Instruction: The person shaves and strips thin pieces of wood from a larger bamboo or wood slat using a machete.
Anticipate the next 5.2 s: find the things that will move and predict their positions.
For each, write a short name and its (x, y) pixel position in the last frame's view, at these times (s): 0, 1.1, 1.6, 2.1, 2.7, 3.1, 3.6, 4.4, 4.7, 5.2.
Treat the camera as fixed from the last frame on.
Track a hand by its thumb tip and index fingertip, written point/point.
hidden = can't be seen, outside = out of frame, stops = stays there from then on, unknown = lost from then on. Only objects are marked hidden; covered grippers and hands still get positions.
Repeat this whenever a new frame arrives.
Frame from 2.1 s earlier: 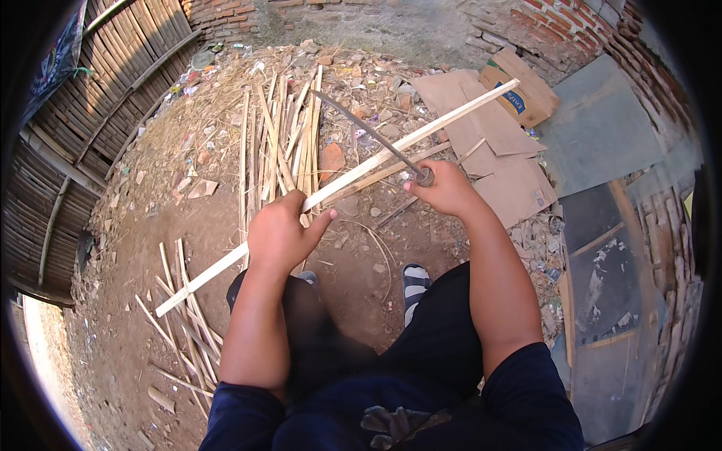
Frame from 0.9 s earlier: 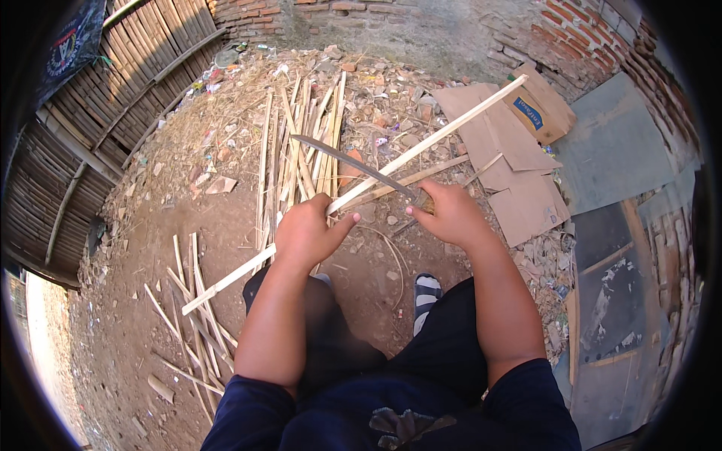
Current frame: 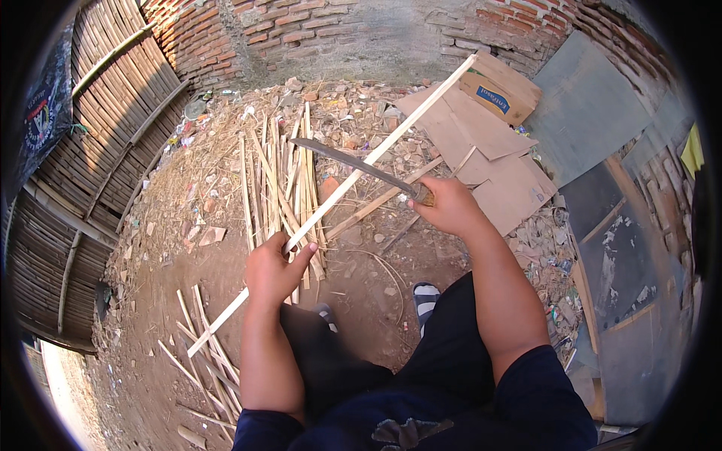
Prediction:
machete: (364, 167) (343, 178) (326, 221) (340, 207) (405, 137) (330, 224) (350, 195) (345, 194) (331, 203) (357, 176)
long pale bamboo slat: (334, 198) (345, 199) (354, 193) (342, 195) (332, 192) (336, 200) (330, 195) (341, 203) (338, 203) (335, 210)
right hand: (411, 208)/(417, 191) (395, 219)/(400, 194) (390, 232)/(392, 213) (403, 226)/(406, 205) (428, 196)/(434, 181) (397, 235)/(397, 217) (403, 224)/(407, 203) (403, 223)/(407, 206) (396, 225)/(400, 207) (404, 216)/(407, 195)

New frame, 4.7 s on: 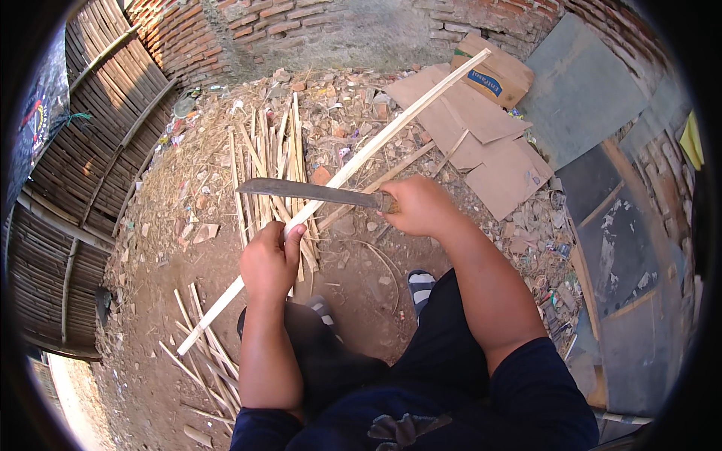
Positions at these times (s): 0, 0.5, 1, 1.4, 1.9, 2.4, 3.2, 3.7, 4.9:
machete: (319, 193) (346, 163) (333, 193) (332, 194) (351, 164) (363, 151) (377, 169) (336, 186) (341, 185)
long pale bamboo slat: (326, 192) (323, 199) (327, 201) (328, 202) (324, 198) (321, 201) (309, 201) (312, 208) (319, 201)
right hand: (387, 213)/(391, 194) (396, 203)/(398, 181) (395, 216)/(398, 195) (395, 215)/(399, 193) (400, 205)/(405, 186) (403, 197)/(407, 177) (403, 200)/(407, 187) (392, 209)/(397, 181) (403, 206)/(408, 187)

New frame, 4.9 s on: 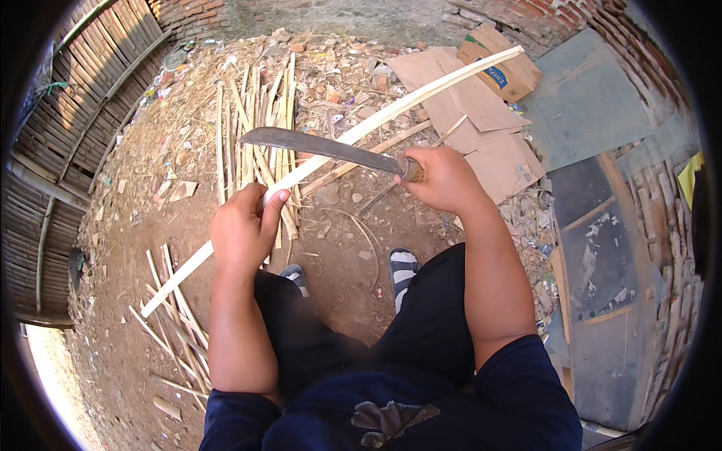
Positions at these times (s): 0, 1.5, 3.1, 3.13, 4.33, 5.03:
machete: (336, 150) (326, 154) (338, 136) (354, 119) (391, 100) (337, 140)
right hand: (400, 181)/(408, 162) (394, 183)/(402, 163) (395, 172)/(402, 152) (400, 168)/(407, 148) (418, 159)/(426, 144) (398, 173)/(405, 154)

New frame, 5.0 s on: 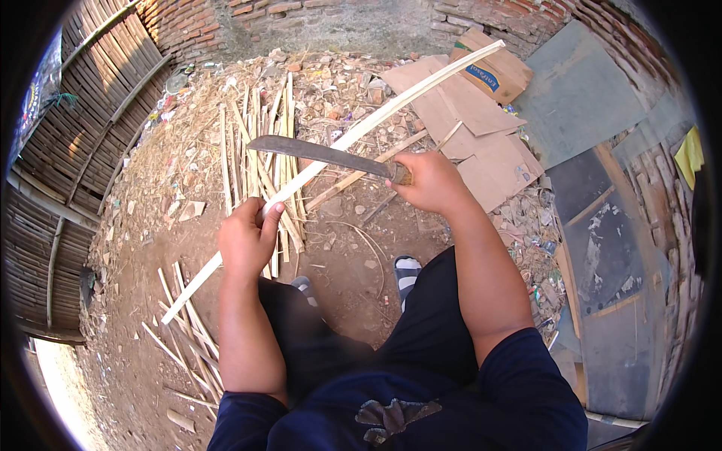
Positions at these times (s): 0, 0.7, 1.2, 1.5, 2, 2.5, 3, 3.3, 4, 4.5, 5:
machete: (333, 156) (322, 165) (326, 162) (323, 165) (313, 176) (342, 135) (333, 149) (324, 172) (321, 172) (343, 144) (349, 134)
long pale bamboo slat: (312, 170) (311, 173) (315, 176) (316, 179) (317, 182) (313, 185) (321, 179) stops
left hand: (280, 206)/(263, 214) (279, 207)/(269, 212) (282, 208)/(270, 220) (284, 208)/(270, 223) (288, 206)/(275, 221) (292, 206)/(277, 223) (290, 207)/(276, 225) (289, 210)/(276, 225) (299, 210)/(274, 227) (294, 210)/(272, 226) (292, 210)/(269, 229)
right hand: (392, 183)/(397, 164) (381, 192)/(385, 172) (386, 187)/(387, 165) (384, 191)/(388, 170) (375, 198)/(380, 176) (378, 183)/(387, 163) (382, 187)/(386, 170) (385, 189)/(390, 172) (385, 188)/(389, 170) (392, 182)/(395, 163) (399, 176)/(404, 158)

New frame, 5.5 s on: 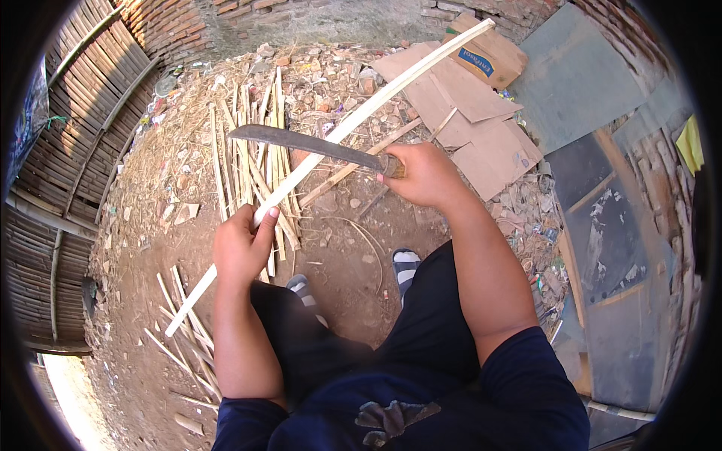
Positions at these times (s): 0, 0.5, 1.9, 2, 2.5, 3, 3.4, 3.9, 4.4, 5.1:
machete: (320, 147) (328, 146) (398, 86) (388, 89) (401, 68) (443, 69) (443, 70) (438, 66) (432, 75) (424, 73)
long pale bamboo slat: (308, 165) (311, 164) (300, 165) (300, 164) (275, 169) (195, 235) (208, 320) (205, 339) (199, 331) (199, 331)
left hand: (276, 210)/(255, 232) (277, 210)/(256, 232) (273, 212)/(256, 229) (274, 211)/(257, 228) (258, 208)/(244, 224) (192, 275)/(185, 282) (223, 348)/(218, 352) (232, 371)/(215, 376) (278, 369)/(264, 360) (280, 386)/(263, 371)
right hand: (387, 175)/(393, 153) (389, 178)/(394, 154) (422, 140)/(434, 123) (416, 144)/(426, 126) (414, 132)/(426, 126) (426, 122)/(434, 127) (421, 123)/(432, 127) (421, 125)/(430, 127) (416, 125)/(426, 128) (411, 127)/(420, 128)

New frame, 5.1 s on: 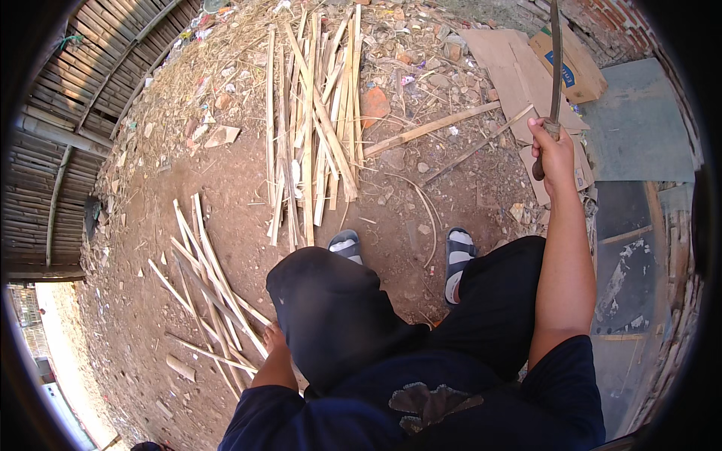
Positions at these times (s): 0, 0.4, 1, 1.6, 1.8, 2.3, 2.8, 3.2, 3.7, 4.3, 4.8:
left hand: (288, 342)/(272, 323) (277, 334)/(255, 334) (294, 270)/(285, 263) (305, 242)/(291, 238) (301, 236)/(293, 234) (298, 238)/(291, 233) (273, 240)/(262, 235) (318, 245)/(312, 233) stops

